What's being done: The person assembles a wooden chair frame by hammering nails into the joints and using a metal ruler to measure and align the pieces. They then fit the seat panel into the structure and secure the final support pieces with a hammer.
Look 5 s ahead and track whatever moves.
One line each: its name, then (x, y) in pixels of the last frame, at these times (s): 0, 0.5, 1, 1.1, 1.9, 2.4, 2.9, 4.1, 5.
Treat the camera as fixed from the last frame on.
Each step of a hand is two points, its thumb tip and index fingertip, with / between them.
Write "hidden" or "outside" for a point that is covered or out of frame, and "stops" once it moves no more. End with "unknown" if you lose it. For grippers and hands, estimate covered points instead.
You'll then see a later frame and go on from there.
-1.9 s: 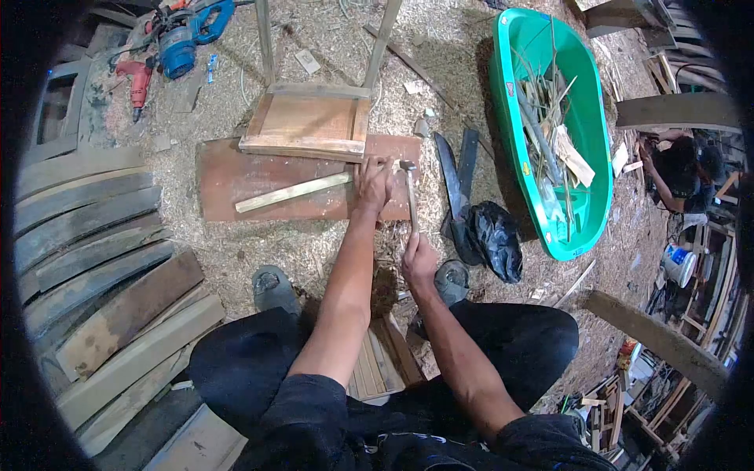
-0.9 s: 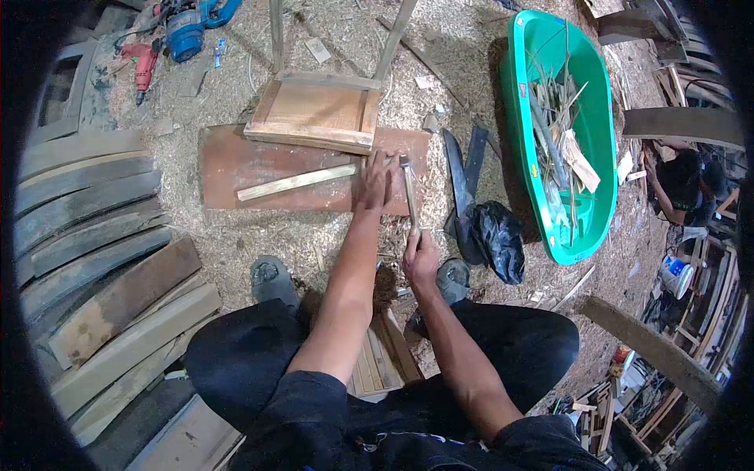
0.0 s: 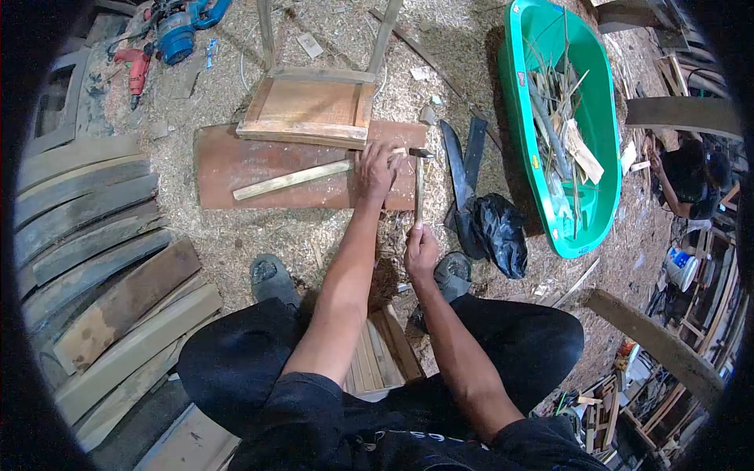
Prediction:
wooden-handled hammer: (419, 193) (419, 196) (417, 195) (415, 194) (422, 191) (425, 193) (421, 193) (432, 176) (675, 213)
pale wooden slat: (316, 172) (315, 172) (315, 171) (314, 172) (316, 170) (315, 171) (316, 170) (318, 171) (350, 393)
left hand: (400, 155)/(395, 148) (397, 158)/(395, 154) (400, 157)/(395, 153) (400, 160)/(397, 155) (402, 156)/(395, 152) (399, 159)/(396, 153) (400, 160)/(394, 156) (401, 161)/(396, 149) (407, 275)/(388, 227)
right hand: (416, 226)/(411, 234) (415, 228)/(412, 238) (415, 226)/(412, 236) (415, 226)/(415, 235) (420, 223)/(417, 232) (417, 223)/(415, 231) (419, 225)/(416, 234) (422, 206)/(421, 216) (523, 359)/(499, 297)

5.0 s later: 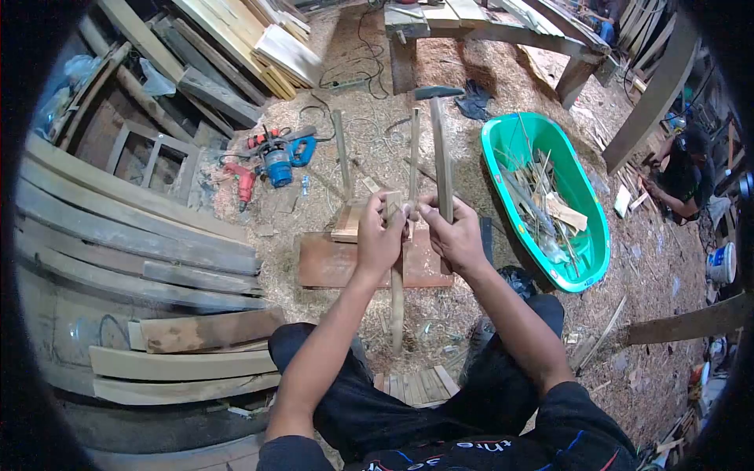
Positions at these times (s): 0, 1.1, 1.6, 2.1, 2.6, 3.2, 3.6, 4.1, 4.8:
wooden-handled hammer: (444, 174) (420, 207) (427, 211) (428, 221) (436, 221) (435, 224) (452, 213) (472, 206) (481, 203)
pale wooden slat: (397, 273) (379, 278) (394, 264) (399, 306) (401, 302) (385, 228) (403, 216) (419, 194) (444, 196)
left hand: (405, 206)/(402, 201) (391, 265)/(382, 247) (402, 264)/(394, 240) (404, 263)/(399, 229) (378, 257)/(363, 231) (401, 288)/(400, 293) (424, 303)/(426, 310) (431, 309)/(436, 317) (428, 285)/(428, 277)
right hand: (424, 207)/(422, 206) (407, 234)/(404, 255) (416, 230)/(410, 241) (422, 230)/(406, 238) (407, 251)/(408, 246) (420, 233)/(419, 251) (429, 234)/(421, 233) (442, 237)/(436, 227) (448, 229)/(451, 226)

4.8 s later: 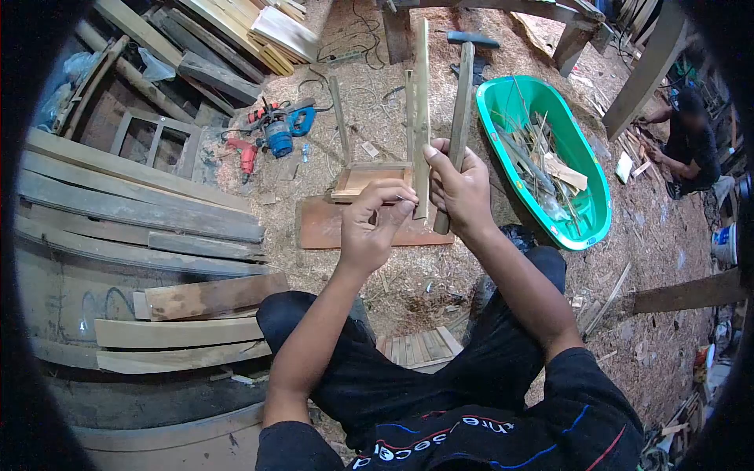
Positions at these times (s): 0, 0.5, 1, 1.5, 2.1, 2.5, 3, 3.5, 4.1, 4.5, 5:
wooden-handled hammer: (459, 127) (443, 150) (447, 167) (449, 237) (451, 242) (450, 233) (465, 208) (470, 184) (460, 267) stops
pale wooden slat: (422, 120) (365, 247) (342, 248) (366, 243) (374, 249) (385, 226) (407, 211) (397, 205) (411, 266) (403, 251) (407, 257)
black-handled machete: hidden hidden hidden hidden hidden hidden hidden (483, 238) (481, 224) (476, 226) (453, 176)
left hand: (412, 205)/(411, 197) (361, 174)/(368, 174) (384, 192)/(384, 191) (422, 223)/(419, 219) (413, 237)/(414, 224) (425, 223)/(416, 207) (411, 206)/(417, 204) (399, 178)/(409, 176) (413, 237)/(414, 230) (404, 232)/(406, 223) (415, 242)/(410, 227)
right hand: (429, 151)/(432, 151) (420, 163)/(425, 167) (430, 181)/(436, 190) (442, 255)/(445, 257) (446, 261)/(446, 267) (444, 252)/(443, 259) (453, 226)/(450, 232) (461, 208)/(456, 215) (474, 256)/(482, 249) (476, 251)/(485, 250) (427, 209)/(439, 209)

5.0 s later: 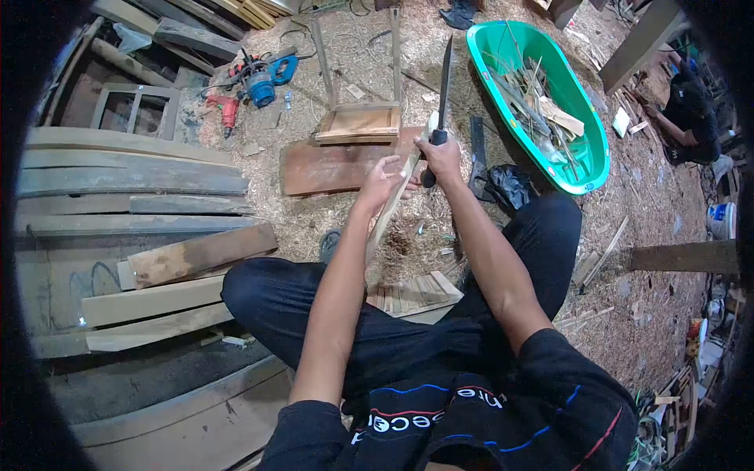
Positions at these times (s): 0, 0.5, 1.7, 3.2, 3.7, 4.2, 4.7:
pale wooden slat: (397, 191) (372, 150) (386, 153) (382, 159) (381, 150) stops
black-handled machete: (444, 104) (468, 125) (429, 143) (410, 161) (412, 187) (408, 191) (409, 169)
left hand: (405, 174)/(399, 159) (322, 153)/(342, 145) (345, 113)/(362, 131) (341, 126)/(360, 142) (343, 123)/(357, 139) (340, 122)/(353, 138) (342, 125)/(355, 143)
right hand: (417, 139)/(429, 140) (437, 128)/(440, 137) (409, 191)/(415, 199) (414, 210)/(421, 215) (417, 222)/(426, 224) (415, 219)/(422, 219) (412, 211)/(419, 214)

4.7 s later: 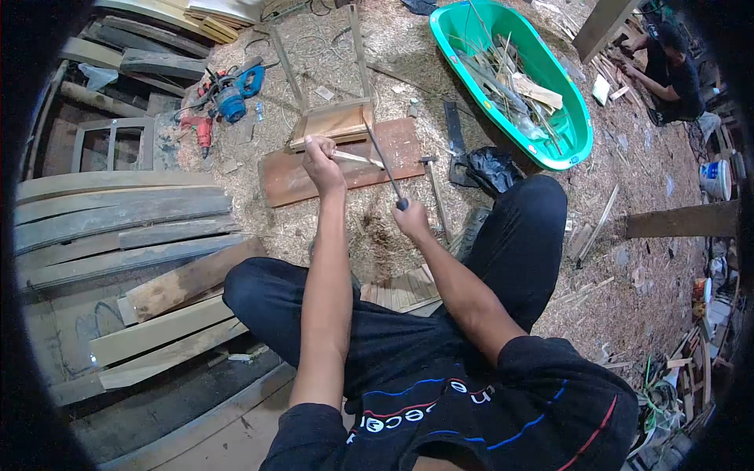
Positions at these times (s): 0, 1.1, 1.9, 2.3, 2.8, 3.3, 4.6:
wooden-handled hammer: (437, 198) (433, 189) (436, 183) (427, 177) (423, 171) (428, 175) (425, 177)
pale wooden slat: (346, 155) (321, 174) (353, 162) stops
black-handled machete: (385, 166) (456, 158) stops
left hand: (305, 136)/(321, 152) (292, 176)/(290, 176) (344, 178)/(334, 177) (397, 169)/(391, 150) (403, 173)/(392, 150) (404, 177)/(391, 150) (403, 181)/(392, 148)
right hand: (393, 208)/(401, 210) (426, 191)/(435, 179) (434, 201)/(441, 198) (426, 195)/(430, 192) (421, 192)/(425, 196) (428, 195)/(431, 201) (425, 195)/(430, 203)

